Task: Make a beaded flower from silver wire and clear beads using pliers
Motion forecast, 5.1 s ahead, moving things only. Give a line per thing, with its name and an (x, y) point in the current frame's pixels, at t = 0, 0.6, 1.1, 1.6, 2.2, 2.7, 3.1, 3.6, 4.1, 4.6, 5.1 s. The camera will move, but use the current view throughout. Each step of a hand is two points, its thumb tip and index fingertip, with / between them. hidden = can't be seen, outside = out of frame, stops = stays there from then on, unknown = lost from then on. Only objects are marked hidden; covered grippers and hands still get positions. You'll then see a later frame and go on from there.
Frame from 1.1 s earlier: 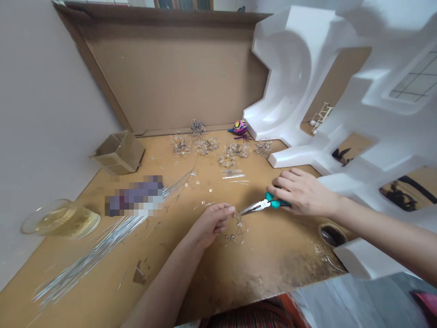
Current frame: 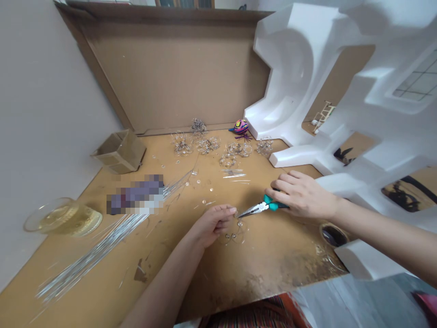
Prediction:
green-handled needle-nose pliers: (270, 204) (271, 205) (275, 204) (279, 193) (268, 209) (265, 209) (264, 209) (268, 211) (263, 209) (269, 204) (262, 200)
left hand: (237, 211)/(229, 217) (238, 211)/(234, 216) (241, 209)/(237, 213) (235, 208)/(230, 215) (233, 207)/(227, 212) (234, 208)/(226, 215) (234, 211)/(227, 217) (232, 207)/(230, 214) (231, 210)/(231, 217) (228, 202)/(227, 207) (230, 202)/(229, 206)
right hand: (275, 199)/(267, 193) (275, 203)/(270, 198) (292, 206)/(290, 207) (295, 197)/(281, 192) (275, 203)/(269, 201) (273, 201)/(266, 199) (273, 201)/(265, 200) (282, 220)/(284, 220) (273, 217)/(263, 205) (276, 211)/(271, 199) (261, 206)/(259, 193)

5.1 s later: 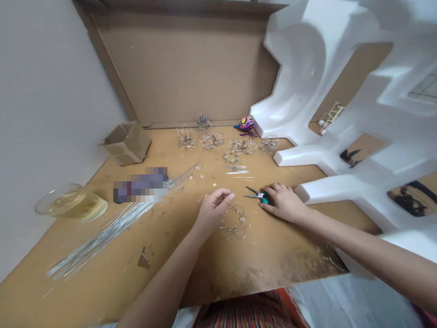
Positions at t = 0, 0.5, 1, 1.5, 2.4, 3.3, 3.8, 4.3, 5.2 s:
green-handled needle-nose pliers: (265, 197) (274, 189) stops
silver wire flower with clear beads: (234, 220) (237, 219) (236, 220) (236, 213) (241, 202) (243, 205) stops
left hand: (234, 196)/(232, 200) (234, 201)/(233, 207) (237, 205)/(237, 206) (231, 192)/(233, 197) (235, 195)/(236, 194) (233, 193)/(236, 196) (240, 199)/(239, 197) (238, 200)/(236, 201) (236, 201)/(234, 199)
right hand: (264, 202)/(262, 190) (239, 197)/(242, 205) (252, 192)/(252, 196) (258, 187)/(256, 191) (256, 190)/(254, 196) (256, 189)/(252, 194) (255, 192)/(252, 199) stops

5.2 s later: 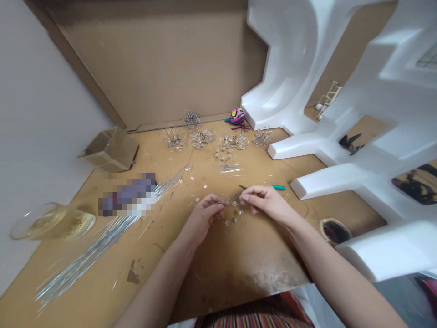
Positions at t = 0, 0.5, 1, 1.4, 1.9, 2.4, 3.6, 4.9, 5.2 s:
silver wire flower with clear beads: (233, 211) (229, 216) (229, 218) (237, 225) (238, 220) (228, 215) (238, 210) (238, 209) (241, 209)
left hand: (224, 206)/(223, 204) (223, 203)/(221, 208) (227, 206)/(223, 211) (230, 208)/(228, 212) (235, 213)/(237, 211) (217, 198)/(216, 200) (230, 205)/(227, 210) (227, 207)/(227, 210) (233, 214)/(238, 211)
right hand: (243, 197)/(241, 202) (242, 200)/(241, 203) (241, 206)/(236, 208) (242, 202)/(239, 205) (240, 205)/(238, 209) (237, 209)/(235, 205) (243, 208)/(246, 206) (249, 207)/(249, 203) (251, 207)/(246, 204)

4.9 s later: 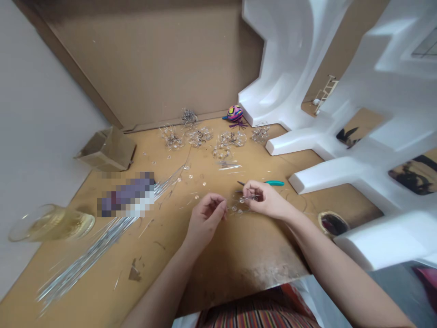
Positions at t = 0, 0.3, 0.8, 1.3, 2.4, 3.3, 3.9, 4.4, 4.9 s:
green-handled needle-nose pliers: (264, 184) (264, 184) (264, 184) (264, 184) (264, 184) (257, 191) (277, 187) (273, 208) (275, 210)
silver wire flower with clear beads: (237, 205) (240, 204) (241, 206) (241, 211) (230, 219) (231, 225) stops
left hand: (226, 203)/(225, 206) (232, 210)/(237, 207) (233, 210)/(239, 209) (232, 210)/(237, 213) (221, 195)/(223, 204) (220, 198)/(222, 206) (222, 203)/(223, 213) (225, 208)/(226, 216) (224, 208)/(225, 216)
right hand: (247, 203)/(248, 199) (249, 203)/(244, 199) (247, 208)/(234, 192) (248, 205)/(242, 204) (238, 197)/(235, 202) (268, 212)/(260, 183) (293, 201)/(274, 188) (301, 211)/(283, 204) unknown

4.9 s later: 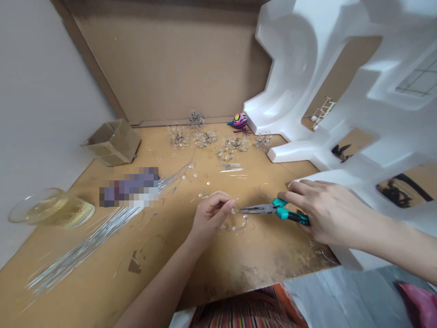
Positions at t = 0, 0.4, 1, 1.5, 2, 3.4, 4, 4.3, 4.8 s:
green-handled needle-nose pliers: (279, 209) (280, 210) (281, 214) (282, 216) (284, 220) (284, 220) (284, 222) (289, 214) (288, 213)
silver wire flower with clear beads: (236, 220) (236, 219) (237, 222) (238, 223) (238, 221) (242, 234) (242, 231) (246, 219) (246, 215)
left hand: (234, 203)/(233, 211) (234, 203)/(234, 210) (233, 203)/(234, 210) (232, 202)/(235, 210) (235, 205)/(237, 212) (236, 200)/(235, 209) (234, 199)/(235, 206) (232, 196)/(236, 193) (237, 200)/(236, 207)

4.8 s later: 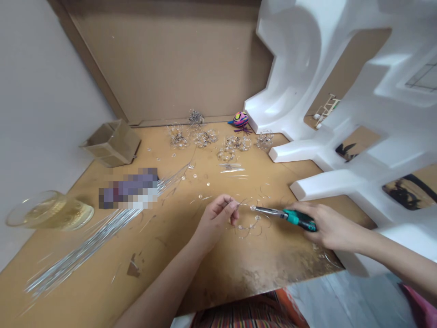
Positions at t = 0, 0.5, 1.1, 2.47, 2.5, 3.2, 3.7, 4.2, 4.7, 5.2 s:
silver wire flower with clear beads: (247, 218) (251, 227) (246, 217) (252, 223) (251, 223) (252, 221) (253, 219) (251, 216) (252, 216) (250, 220)
left hand: (237, 203)/(237, 210) (237, 203)/(236, 212) (236, 202)/(236, 211) (242, 209)/(242, 218) stops
right hand: (309, 228)/(287, 216) (302, 215)/(289, 197) (310, 225)/(291, 208) (302, 215)/(285, 202) (301, 215)/(285, 202) (301, 222)/(289, 208) (299, 222)/(290, 209) (298, 216)/(286, 201) (308, 216)/(286, 202) (301, 214)/(287, 202)

